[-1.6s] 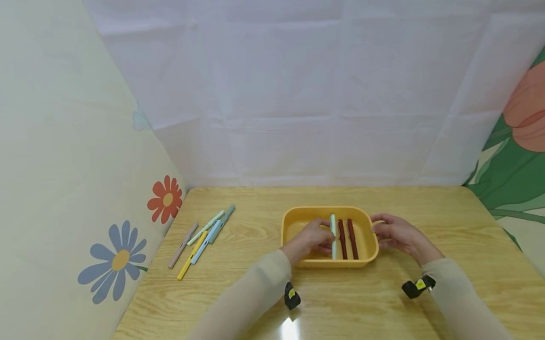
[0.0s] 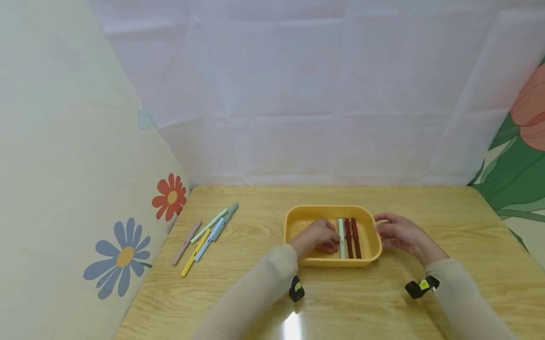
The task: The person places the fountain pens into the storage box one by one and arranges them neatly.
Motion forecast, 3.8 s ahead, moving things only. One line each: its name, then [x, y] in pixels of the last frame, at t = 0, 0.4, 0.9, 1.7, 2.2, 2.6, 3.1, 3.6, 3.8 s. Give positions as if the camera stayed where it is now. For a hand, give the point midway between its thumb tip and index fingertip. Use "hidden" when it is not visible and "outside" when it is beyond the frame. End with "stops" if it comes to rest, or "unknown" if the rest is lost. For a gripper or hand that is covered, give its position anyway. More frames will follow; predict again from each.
left hand: [320, 235] [316, 233] [308, 225] [278, 210] [253, 205] [239, 205] [228, 207] [219, 209] [218, 209]

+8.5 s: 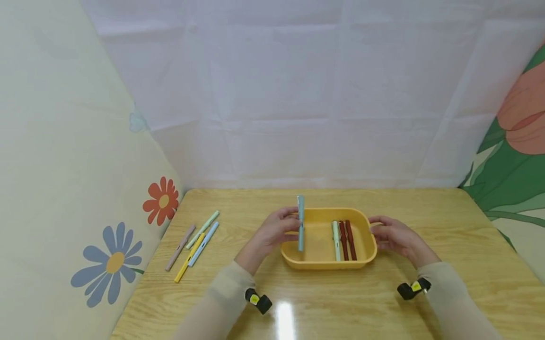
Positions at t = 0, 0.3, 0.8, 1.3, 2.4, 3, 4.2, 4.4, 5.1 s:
gray-teal fountain pen: [301, 224] [306, 223] [311, 224] [317, 225] [323, 232] [326, 236] [331, 241] stops
left hand: [283, 214] [288, 214] [293, 215] [299, 217] [305, 224] [309, 229] [310, 239] [308, 240] [292, 218]

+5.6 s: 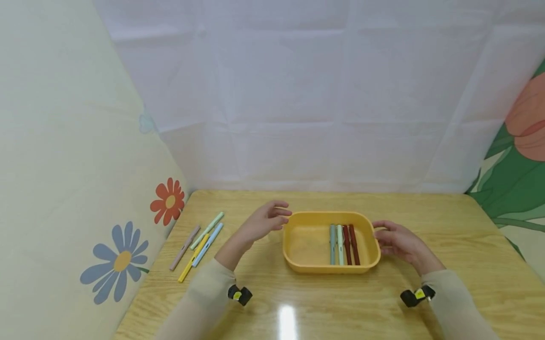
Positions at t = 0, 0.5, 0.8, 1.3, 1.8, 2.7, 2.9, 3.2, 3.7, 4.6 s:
light blue fountain pen: [208, 245] [208, 245] hidden hidden hidden [209, 244] [212, 246] [215, 248] [216, 252] [228, 249]
left hand: [270, 211] [246, 216] [234, 220] [216, 225] [208, 232] [205, 237] [205, 238] [203, 238] [203, 238] [216, 240]

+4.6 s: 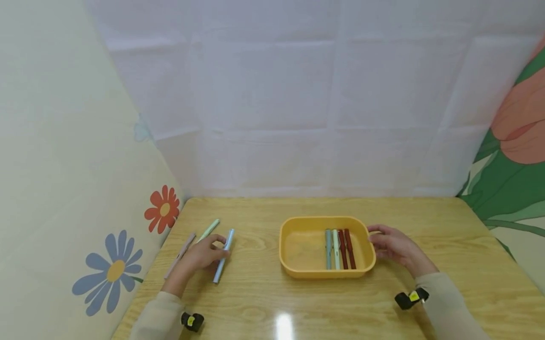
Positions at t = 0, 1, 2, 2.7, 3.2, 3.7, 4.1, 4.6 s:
light blue fountain pen: [224, 256] [244, 248] [267, 241] [285, 236] [297, 237] [307, 237] [310, 237] [314, 240]
left hand: [212, 247] [229, 240] [251, 232] [268, 229] [280, 231] [289, 231] [293, 231] [297, 234]

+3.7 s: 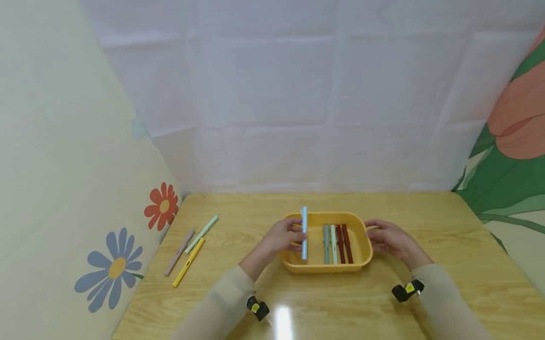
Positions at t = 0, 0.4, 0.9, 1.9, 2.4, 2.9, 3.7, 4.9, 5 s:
light blue fountain pen: [305, 233] [308, 233] [312, 235] [316, 239] [317, 241] [319, 243] stops
left hand: [287, 228] [292, 227] [296, 230] [299, 233] [300, 236] [302, 240] [302, 245] [288, 225] [284, 223]

